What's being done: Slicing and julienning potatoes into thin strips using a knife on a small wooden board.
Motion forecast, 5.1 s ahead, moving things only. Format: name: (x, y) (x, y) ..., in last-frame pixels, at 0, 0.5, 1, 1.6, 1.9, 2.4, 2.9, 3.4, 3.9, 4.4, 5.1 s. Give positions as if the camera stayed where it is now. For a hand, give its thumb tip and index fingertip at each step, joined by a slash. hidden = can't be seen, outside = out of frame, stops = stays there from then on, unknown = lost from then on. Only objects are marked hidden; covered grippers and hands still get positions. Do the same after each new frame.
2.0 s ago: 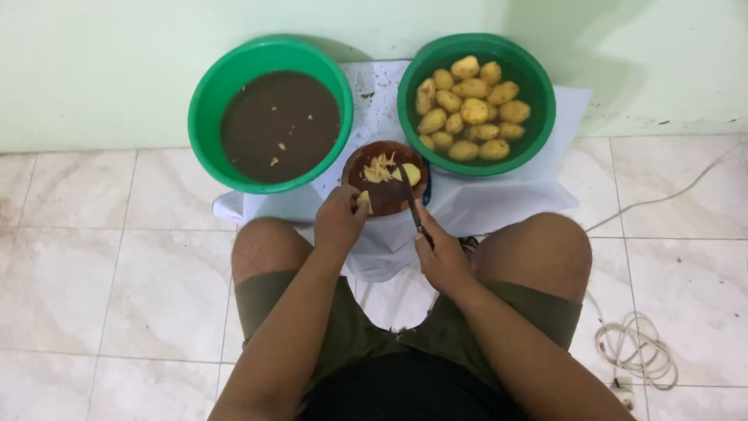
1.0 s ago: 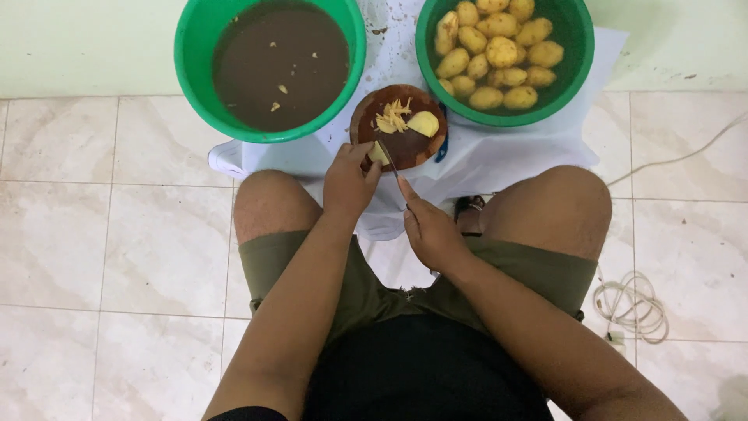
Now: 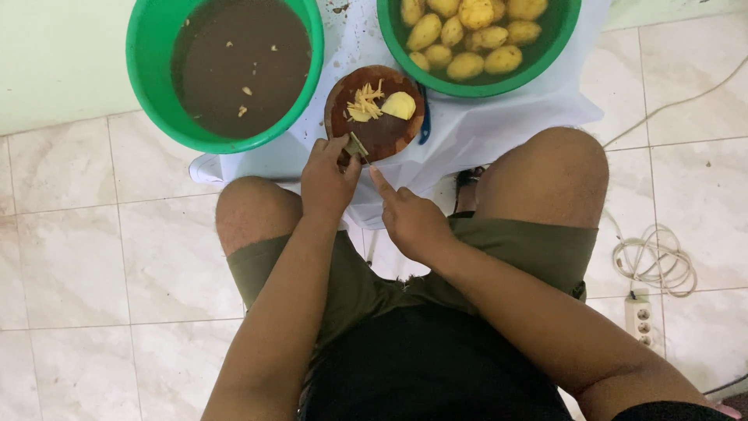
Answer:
kitchen knife with dark handle: (372, 167) (377, 173) (373, 168) (371, 170) (370, 169) (380, 183) (379, 182) (371, 176) stops
right hand: (391, 203)/(377, 169) (398, 215)/(385, 179) (393, 208)/(379, 174) (392, 208)/(378, 176) (389, 207)/(376, 172) (403, 225)/(388, 191) (398, 219)/(383, 185) (390, 215)/(377, 180) (382, 206)/(371, 171) (388, 211)/(376, 177) (387, 204)/(375, 173)

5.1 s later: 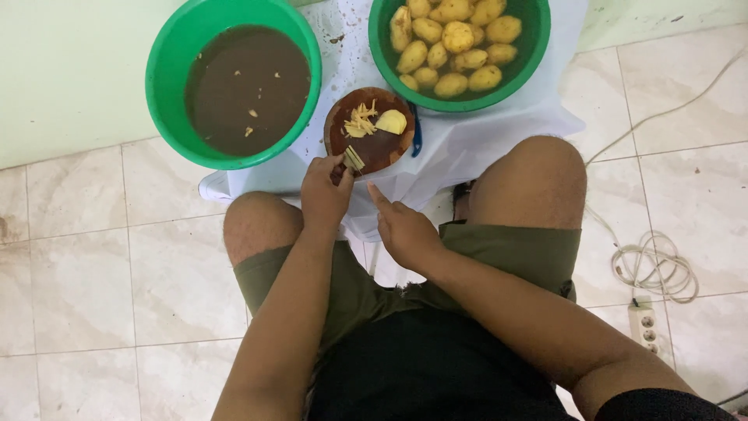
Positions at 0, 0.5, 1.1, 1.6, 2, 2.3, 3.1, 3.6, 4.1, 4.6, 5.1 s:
right hand: (385, 215)/(373, 187) (384, 221)/(371, 191) (382, 220)/(370, 190) (390, 227)/(379, 196) (384, 225)/(372, 195) (383, 227)/(371, 197) (383, 220)/(371, 192) (386, 223)/(374, 197) (387, 222)/(373, 191) (382, 226)/(368, 195) (386, 229)/(374, 199)

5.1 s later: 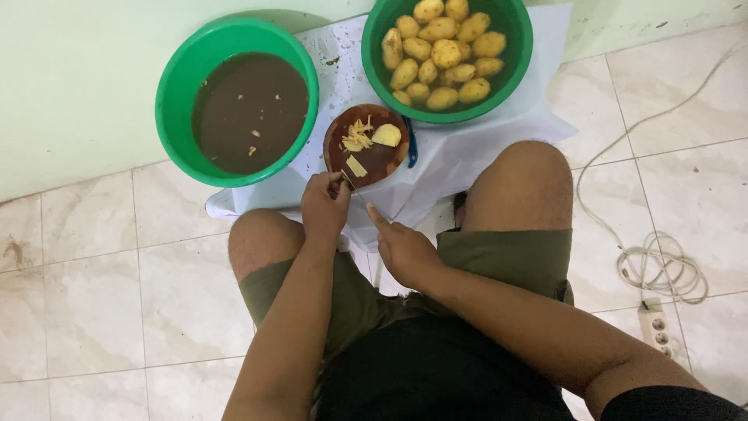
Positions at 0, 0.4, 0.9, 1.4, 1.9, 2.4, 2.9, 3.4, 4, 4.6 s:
kitchen knife with dark handle: (363, 200) (362, 198) (360, 199) (363, 199) (365, 201) (362, 198) (368, 206) (371, 186) (390, 187) (409, 181)
left hand: (343, 185)/(340, 179) (342, 185)/(339, 177) (340, 185)/(336, 179) (338, 185)/(338, 180) (337, 184)/(335, 179) (338, 185)/(336, 179) (338, 184)/(335, 179) (340, 184)/(336, 178) (349, 183)/(355, 156) (362, 166)/(350, 175)
right hand: (384, 236)/(371, 207) (381, 231)/(368, 203) (381, 233)/(367, 206) (384, 229)/(371, 204) (385, 228)/(372, 202) (383, 225)/(368, 202) (388, 227)/(373, 200) (392, 215)/(380, 190) (407, 213)/(401, 199) (423, 209)/(412, 182)

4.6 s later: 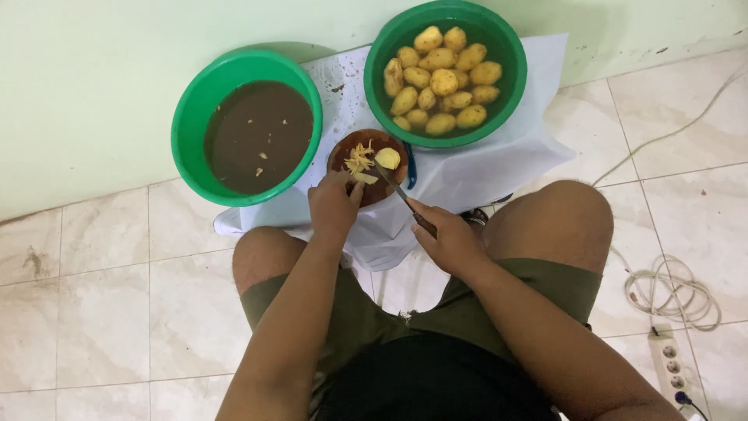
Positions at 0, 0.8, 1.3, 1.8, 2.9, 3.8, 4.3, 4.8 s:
kitchen knife with dark handle: (404, 198) (431, 181) (429, 184) (419, 182) (410, 197) (372, 202) (363, 212) (363, 209)
pale yellow potato slice: hidden (390, 161) (390, 163) (376, 165) (378, 154) (342, 190) stops
left hand: (362, 182)/(351, 191) (385, 163)/(387, 151) (385, 167)/(385, 156) (375, 164)/(375, 160) (372, 159)/(371, 154) (335, 198)/(327, 185) (346, 203)/(337, 189) (345, 202)/(338, 190)
right hand: (417, 225)/(408, 199) (434, 201)/(434, 177) (433, 202)/(432, 178) (425, 206)/(424, 184) (419, 218)/(415, 198) (392, 237)/(381, 207) (384, 239)/(369, 216) (383, 240)/(371, 216)

